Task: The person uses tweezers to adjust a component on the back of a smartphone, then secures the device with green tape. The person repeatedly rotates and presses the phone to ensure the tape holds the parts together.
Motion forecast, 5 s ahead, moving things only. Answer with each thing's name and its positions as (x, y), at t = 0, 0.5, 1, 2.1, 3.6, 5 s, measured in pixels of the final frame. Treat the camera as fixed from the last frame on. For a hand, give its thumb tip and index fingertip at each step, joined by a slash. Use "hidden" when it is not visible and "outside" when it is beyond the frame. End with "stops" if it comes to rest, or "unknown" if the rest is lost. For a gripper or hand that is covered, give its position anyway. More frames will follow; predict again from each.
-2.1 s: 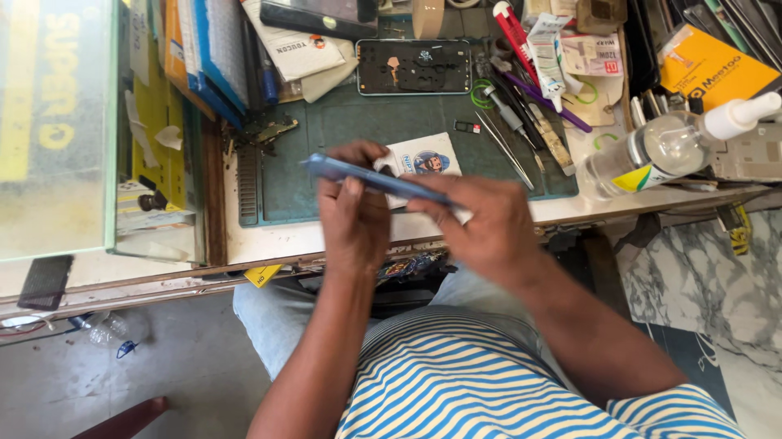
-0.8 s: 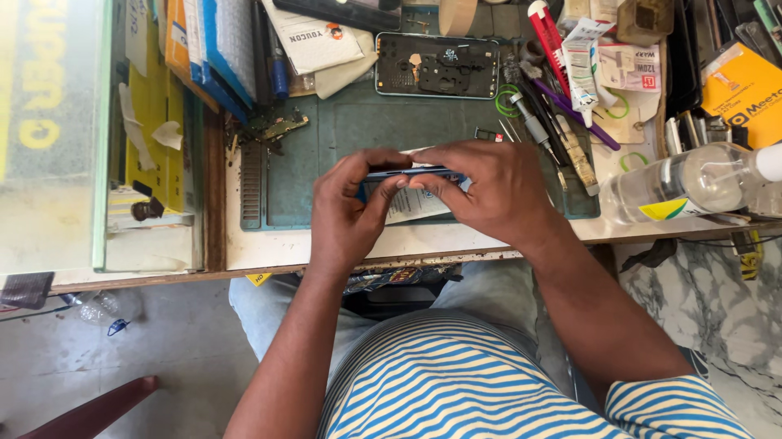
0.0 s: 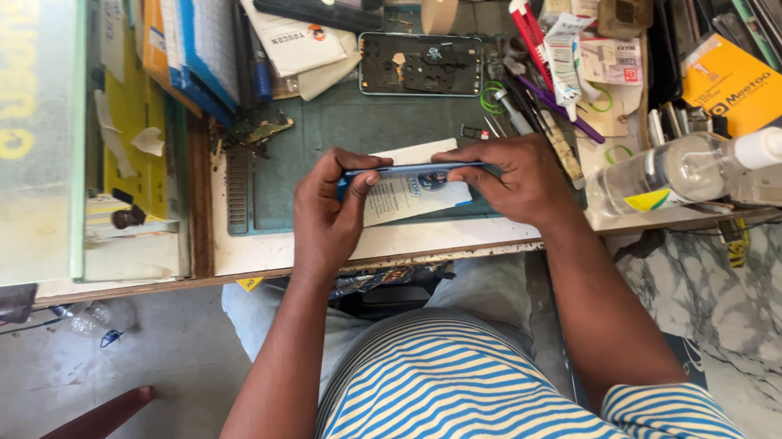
blue smartphone with white front: (413, 169) (424, 175) (423, 206) (403, 182) (380, 193) (450, 168)
left hand: (377, 172)/(373, 170) (374, 190)/(371, 176) (403, 212)/(406, 191) (375, 196)/(369, 170) (358, 198)/(362, 183) (431, 178)/(423, 165)
right hand: (450, 176)/(439, 153) (459, 184)/(459, 158) (423, 227)/(414, 194) (416, 193)/(414, 172) (374, 199)/(381, 179) (476, 178)/(466, 151)

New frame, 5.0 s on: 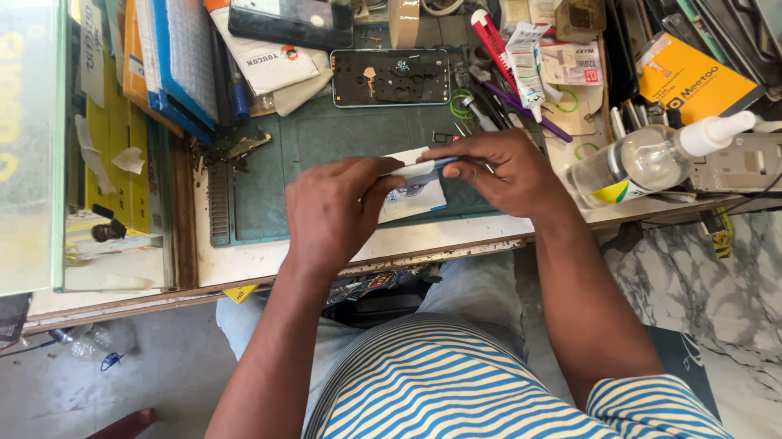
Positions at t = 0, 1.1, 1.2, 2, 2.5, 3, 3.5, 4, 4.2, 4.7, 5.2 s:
blue smartphone with white front: (415, 169) (389, 188) (378, 178) (324, 186) (360, 170) (373, 178) (362, 182) (326, 211) (325, 222) (323, 224) (334, 236)
left hand: (398, 180)/(389, 169) (391, 202)/(369, 162) (412, 212)/(342, 141) (320, 197)/(337, 117) (324, 168)/(345, 152) (335, 173)/(343, 137) (344, 188)/(339, 157) (310, 213)/(312, 173) (316, 216)/(318, 181) (318, 217)/(332, 185) (341, 235)/(338, 194)
right hand: (442, 177)/(430, 152) (394, 195)/(396, 169) (394, 176)/(395, 151) (382, 218)/(372, 184) (407, 206)/(400, 172) (423, 203)/(399, 181) (403, 222)/(396, 182) (451, 143)/(443, 132) (457, 134)/(443, 120) (455, 138)/(430, 117) (454, 141)/(439, 120)

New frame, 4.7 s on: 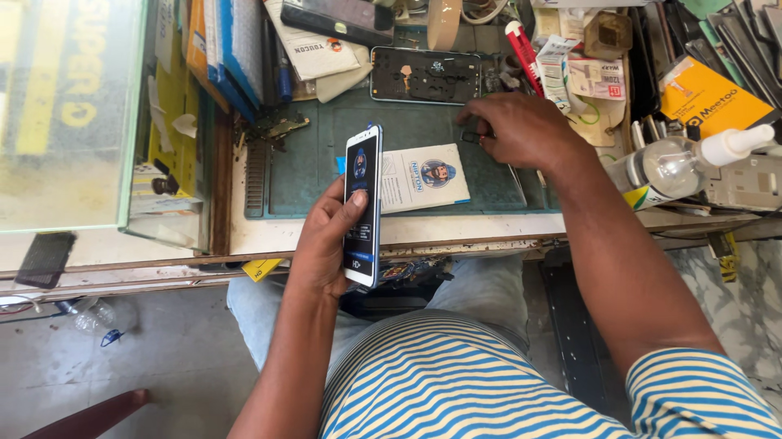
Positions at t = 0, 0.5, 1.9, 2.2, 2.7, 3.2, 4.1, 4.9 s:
blue smartphone with white front: (363, 207) (373, 219) (419, 308) (420, 308) (424, 312) (425, 318) (415, 286) (410, 257)
small black SIM tray: (472, 138) (472, 135) (434, 293) (431, 295) (429, 299) hidden hidden hidden
left hand: (363, 197)/(372, 173) (383, 216)/(379, 181) (404, 325)/(399, 326) (407, 319)/(401, 324) (404, 317)/(401, 322) (398, 332)/(405, 314) (368, 252)/(381, 246) (440, 285)/(380, 178)
right hand: (487, 143)/(465, 121) (486, 145)/(473, 125) (448, 312)/(436, 284) (442, 315)/(434, 288) (441, 314)/(433, 292) (443, 326)/(431, 302) (466, 284)/(449, 263) (452, 270)/(428, 262)

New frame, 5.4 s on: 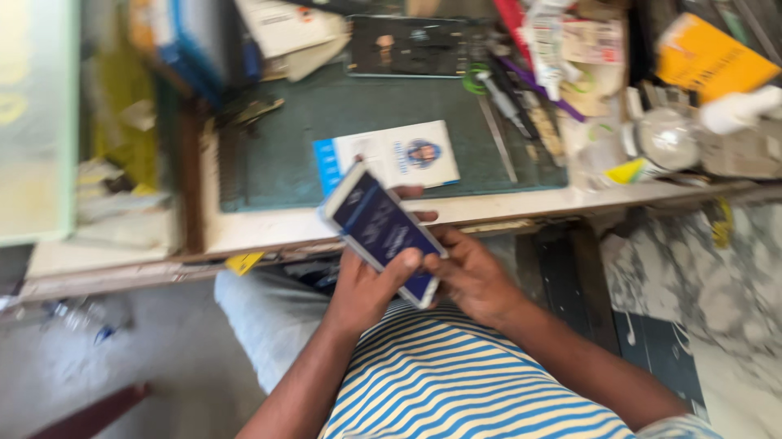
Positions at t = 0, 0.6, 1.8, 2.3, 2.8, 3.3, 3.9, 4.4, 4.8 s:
blue smartphone with white front: (384, 235) (369, 232) (339, 139) (351, 146) (391, 205) (401, 230) (379, 217) (436, 223) (412, 200)
clear spray bottle: (660, 141) (638, 149) hidden hidden hidden hidden hidden hidden hidden
green rubber band: (572, 85) (572, 85) (572, 85) (517, 109) (444, 141) (450, 143) (462, 171) (447, 209) (422, 202)
left hand: (412, 247)/(402, 197) (391, 242)/(369, 172) (365, 150)/(329, 78) (369, 155)/(363, 99) (389, 206)/(436, 191) (409, 244)/(432, 220) (397, 232)/(407, 180) (426, 255)/(432, 177) (418, 245)/(412, 170)
right hand: (427, 256)/(412, 237) (619, 149)/(737, 105) (658, 21)/(660, 20) (594, 88)/(592, 90) (457, 147)/(447, 141) (468, 160)/(420, 123) (613, 131)/(567, 159) (516, 206)/(443, 145) (461, 217)/(466, 199)

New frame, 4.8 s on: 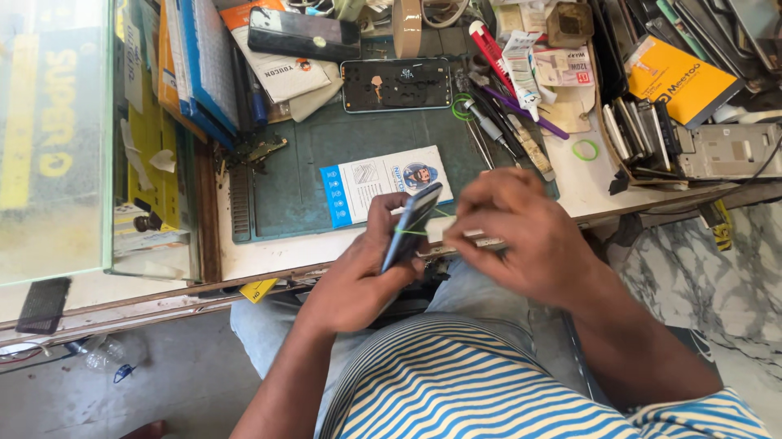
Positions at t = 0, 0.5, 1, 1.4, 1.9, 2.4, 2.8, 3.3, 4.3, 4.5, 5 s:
blue smartphone with white front: (409, 229) (408, 266) (415, 271) (415, 237) (418, 235) (417, 236) (418, 241) (421, 244) (411, 282) stops
left hand: (417, 271)/(407, 202) (412, 274)/(442, 252) (422, 273)/(448, 246) (426, 264)/(392, 203) (424, 265)/(391, 198) (425, 265)/(393, 206) (427, 268)/(397, 211) (434, 268)/(401, 210) (407, 271)/(446, 268) (410, 271)/(448, 269) (411, 271)/(451, 280)
right hand: (454, 242)/(457, 226) (455, 222)/(455, 209) (456, 232)/(454, 216) (433, 241)/(419, 192) (438, 239)/(428, 198) (442, 227)/(429, 204) (445, 226)/(428, 201) (442, 222)/(431, 198) (461, 229)/(451, 205) (465, 235)/(453, 206) (459, 233)/(451, 206)

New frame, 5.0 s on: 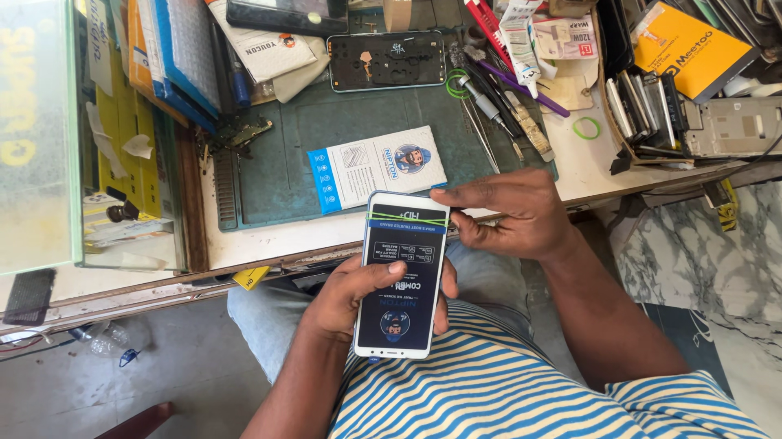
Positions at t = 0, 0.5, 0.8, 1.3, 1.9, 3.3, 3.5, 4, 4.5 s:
blue smartphone with white front: (401, 276) (402, 267) (424, 241) (415, 237) (436, 194) (353, 248) (356, 248) stops
green rubber band: (408, 219) (408, 211) (432, 228) (444, 230) (480, 227) (375, 300) (377, 298) stops
green rubber band: (458, 83) (458, 83) (458, 83) (458, 83) (458, 83) (462, 75) (444, 73) (456, 31) (473, 36)
gray precision screwdriver: (485, 106) (485, 106) (485, 106) (485, 106) (485, 106) (471, 99) (477, 107) (453, 65) (475, 73)
left hand: (398, 263)/(441, 270) (401, 260)/(437, 253) (418, 283)/(415, 204) (390, 259)/(399, 184) (444, 270)/(375, 119) (357, 226)/(364, 161) (364, 220)/(372, 161) (371, 222)/(383, 173) (371, 220)/(384, 174)
right hand: (450, 220)/(440, 192) (453, 209)/(437, 181) (462, 245)/(437, 168) (438, 293)/(424, 183) (439, 254)/(440, 184) (472, 59)/(475, 55) (468, 55)/(470, 52) (488, 11)/(491, 11) (486, 44)/(487, 37)

